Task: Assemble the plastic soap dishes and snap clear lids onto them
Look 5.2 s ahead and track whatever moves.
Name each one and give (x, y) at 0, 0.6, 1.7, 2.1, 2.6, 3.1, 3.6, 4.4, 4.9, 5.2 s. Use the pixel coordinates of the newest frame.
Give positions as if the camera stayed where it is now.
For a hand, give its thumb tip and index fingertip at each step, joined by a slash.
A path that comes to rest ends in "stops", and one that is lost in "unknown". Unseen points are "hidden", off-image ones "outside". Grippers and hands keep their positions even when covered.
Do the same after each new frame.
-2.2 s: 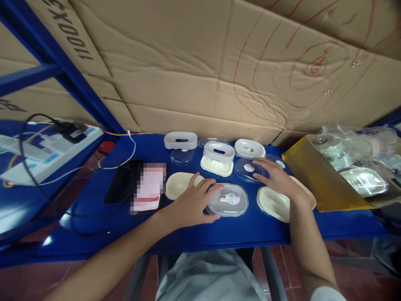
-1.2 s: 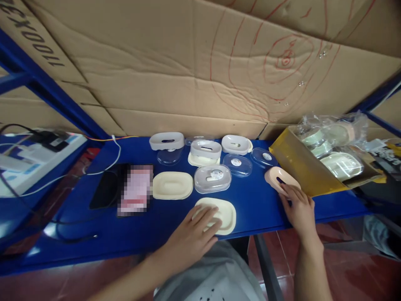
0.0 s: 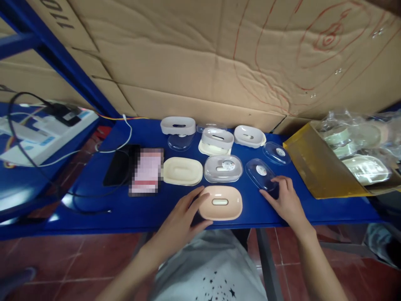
peach soap dish tray: (220, 202) (224, 204) (260, 188) (269, 167) (272, 157) stops
grey soap dish tray: (223, 170) (223, 170) (223, 170) (223, 170) (241, 160) (240, 166) stops
cream soap dish base: (182, 171) (182, 171) (182, 171) (184, 176) (196, 190) (195, 196) (193, 196) (207, 215) (222, 209) (214, 204)
cream soap dish base: (214, 150) (214, 150) (214, 150) (214, 150) (214, 150) (200, 172) (197, 186) (204, 163) stops
clear lid with sticker: (224, 166) (224, 166) (224, 166) (224, 166) (242, 157) (243, 163) stops
clear lid with sticker: (261, 174) (226, 206) (260, 186) (268, 164) (273, 155) stops
clear lid with sticker: (277, 153) (277, 153) (290, 180) (300, 208) (300, 208) (300, 208) (300, 208) (294, 202) (270, 197) (269, 196)
left hand: (207, 219)/(210, 195) (211, 219)/(214, 190) (250, 205)/(250, 179) (194, 195)/(197, 184) (188, 214)/(193, 199) (184, 210)/(180, 192) (189, 209)/(188, 192) (190, 233)/(194, 223) (208, 224)/(212, 209) (200, 220)/(201, 212)
right hand: (260, 191)/(270, 177) (236, 226)/(229, 204) (283, 197)/(284, 183) (252, 195)/(250, 179) (212, 168)/(209, 158) (200, 183)/(193, 178) (194, 209)/(183, 205) (283, 200)/(280, 181) (269, 209)/(271, 188) (253, 176)/(250, 162)

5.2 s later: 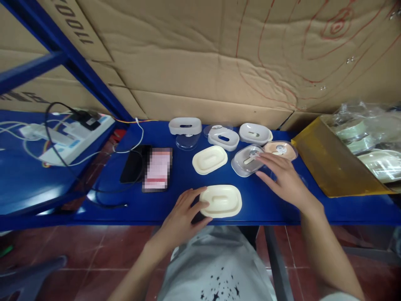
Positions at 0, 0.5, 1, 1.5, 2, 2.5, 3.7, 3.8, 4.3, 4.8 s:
grey soap dish tray: (223, 138) (224, 147) (216, 198) (219, 200) (222, 205) (222, 206) (240, 204) (251, 201) (292, 178) (292, 178)
grey soap dish tray: (255, 133) (255, 133) (255, 133) (255, 133) (255, 133) (255, 133) (255, 133) (255, 133) (254, 133) (236, 141)
cream soap dish base: (210, 160) (210, 160) (210, 160) (210, 160) (210, 160) (210, 160) (210, 160) (210, 160) (207, 185) (208, 191)
clear lid with sticker: (275, 191) (270, 184) (270, 184) (289, 185) (220, 201) (219, 203) (241, 201) (252, 198) (294, 175) (294, 175)
left hand: (207, 215)/(208, 207) (206, 214)/(206, 189) (207, 214)/(210, 196) (205, 216)/(210, 194) (218, 219)/(216, 189) (219, 223)/(216, 189) (219, 215)/(217, 186) (213, 200)/(213, 175) (199, 199)/(199, 195) (198, 204)/(195, 178)
right hand: (259, 173)/(256, 159) (234, 152)/(231, 151) (233, 216)/(218, 210) (283, 194)/(289, 172) (219, 221)/(217, 195) (218, 222)/(214, 194) (235, 217)/(232, 193) (251, 212)/(249, 189) (265, 151)/(257, 142) (244, 156)/(237, 150)

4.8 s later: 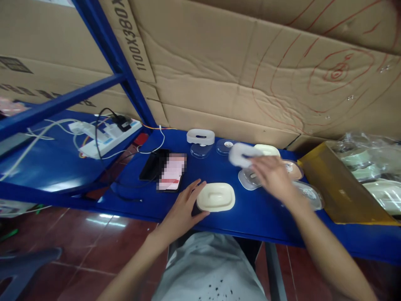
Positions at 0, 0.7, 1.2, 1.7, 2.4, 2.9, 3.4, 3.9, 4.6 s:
grey soap dish tray: (245, 155) (215, 194) (215, 195) (214, 193) (215, 196) (217, 195) (217, 196) (218, 195) (227, 164)
clear lid with sticker: (226, 147) (226, 147) (225, 147) (221, 160) (215, 192) (217, 192) (217, 192) (218, 192) (227, 161)
left hand: (204, 209)/(205, 183) (205, 211)/(210, 200) (204, 210)/(209, 196) (203, 210)/(203, 186) (205, 212)/(208, 192) (207, 210)/(213, 195) (209, 210)/(215, 197) (210, 209)/(216, 198) (204, 157)/(201, 147)
right hand: (252, 169)/(246, 163) (218, 212)/(213, 204) (232, 157)/(227, 142) (222, 172)/(218, 152) (222, 214)/(217, 185) (230, 210)/(224, 190) (230, 210)/(225, 193) (229, 208)/(223, 192) (231, 174)/(232, 162)

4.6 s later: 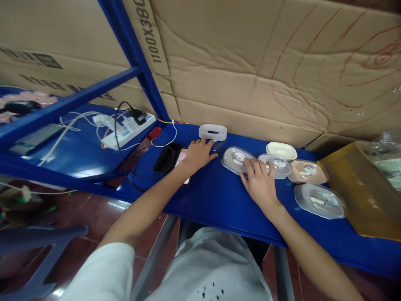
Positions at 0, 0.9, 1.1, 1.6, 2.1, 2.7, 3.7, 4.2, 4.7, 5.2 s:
grey soap dish tray: (239, 161) (246, 155) stops
grey soap dish tray: (213, 132) (213, 132) (213, 132) (220, 134) (223, 134) (240, 177) (243, 180) (244, 182) (244, 181) (224, 150)
cream soap dish base: (281, 151) (280, 149) (286, 146) (238, 190) (236, 183) (239, 192) hidden hidden hidden hidden
clear lid with sticker: (239, 158) (246, 152) stops
clear lid with sticker: (215, 146) (217, 147) (218, 149) (217, 149) (217, 149) (217, 149) (213, 153) (237, 180) (237, 178) (219, 146)
left hand: (215, 153)/(212, 142) (215, 158)/(216, 146) (215, 159)/(216, 146) (213, 149)/(214, 133) (214, 146)/(217, 142) (233, 191)/(236, 189) (214, 160)/(213, 145) (229, 192)/(236, 182) (230, 191)/(235, 180) (213, 156)/(214, 147)
right hand: (242, 172)/(244, 159) (286, 157)/(281, 148) (289, 154)/(289, 145) (242, 203)/(237, 187) (248, 187)/(244, 175) (252, 194)/(244, 187) (253, 192)/(249, 178) (247, 197)/(244, 178) (245, 197)/(242, 179) (308, 204)/(310, 189)

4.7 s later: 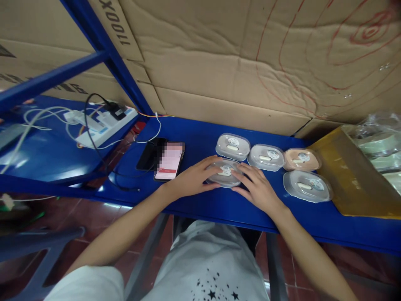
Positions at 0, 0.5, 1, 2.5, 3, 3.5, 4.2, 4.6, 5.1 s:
peach soap dish tray: (302, 160) (302, 160) (302, 160) (302, 160) (295, 161) (290, 156) (296, 135) (301, 143) (301, 143)
grey soap dish tray: (266, 158) (266, 158) (266, 158) (266, 158) (266, 158) (266, 158) (266, 158) (263, 140) (269, 138)
grey soap dish tray: (306, 187) (304, 187) (273, 184) (275, 187) stops
grey soap dish tray: (232, 148) (232, 148) (232, 148) (232, 148) (236, 151) (237, 147) (235, 132) (234, 136) (234, 136)
grey soap dish tray: (224, 174) (205, 142) (205, 133) (205, 133) (205, 133) (205, 133) (205, 133) (207, 134) (201, 129)
clear lid with sticker: (303, 158) (303, 158) (303, 158) (299, 153) (296, 145) (296, 145) hidden hidden hidden
clear lid with sticker: (308, 185) (306, 184) (275, 181) (279, 165) stops
clear lid with sticker: (233, 145) (233, 145) (233, 145) (241, 133) (235, 132) stops
clear lid with sticker: (225, 171) (205, 138) (205, 129) hidden (232, 131) stops
left hand: (218, 184)/(223, 173) (200, 149)/(201, 140) (206, 139)/(204, 123) (241, 137)/(245, 136) (239, 161)/(243, 158) (242, 156)/(243, 152) (219, 142)/(222, 128) (208, 141)/(208, 139) (203, 136)/(207, 131)
right hand: (234, 189)/(230, 171) (295, 192)/(298, 177) (272, 192)/(270, 178) (298, 156)/(297, 148) (286, 157)/(285, 158) (287, 155)/(283, 150) (283, 143)/(280, 133) (259, 150)/(258, 141) (274, 149)/(271, 143)

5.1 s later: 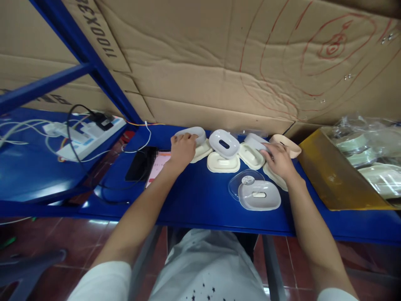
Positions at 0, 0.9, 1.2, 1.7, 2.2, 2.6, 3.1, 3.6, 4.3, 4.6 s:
grey soap dish tray: (257, 142) (266, 150) stops
grey soap dish tray: (259, 195) (257, 194) (268, 186) (283, 166) (282, 168) (282, 168) (287, 170) (285, 172) stops
grey soap dish tray: (224, 143) (224, 143) (224, 143) (224, 143) (224, 143) (224, 143) (222, 144) (213, 152) (201, 155) (201, 155)
cream soap dish base: hidden (253, 202) (253, 202) (253, 202) (269, 198) (267, 196) (267, 196) (263, 195) (242, 197) (245, 196)
cream soap dish base: (223, 162) (223, 162) (223, 162) (223, 162) (223, 163) (224, 163) (226, 170) (226, 170) (231, 172) (226, 172)
clear lid with sticker: (244, 183) (240, 182) (242, 176) (238, 171) (247, 175) stops
left hand: (194, 143)/(198, 138) (233, 182)/(235, 170) (234, 182)/(243, 172) (224, 166)/(229, 154) (238, 183)/(237, 178) (234, 172)/(234, 163) (220, 163)/(227, 156) (222, 162)/(226, 159) (230, 174)/(237, 167) (238, 214)/(241, 199)
right hand: (263, 152)/(260, 146) (260, 208)/(253, 196) (275, 201)/(268, 189) (283, 189)/(278, 174) (270, 213)/(264, 204) (280, 187)/(279, 172) (284, 184)/(284, 175) (259, 199)/(256, 190) (252, 204)/(247, 188) (285, 186)/(283, 173)

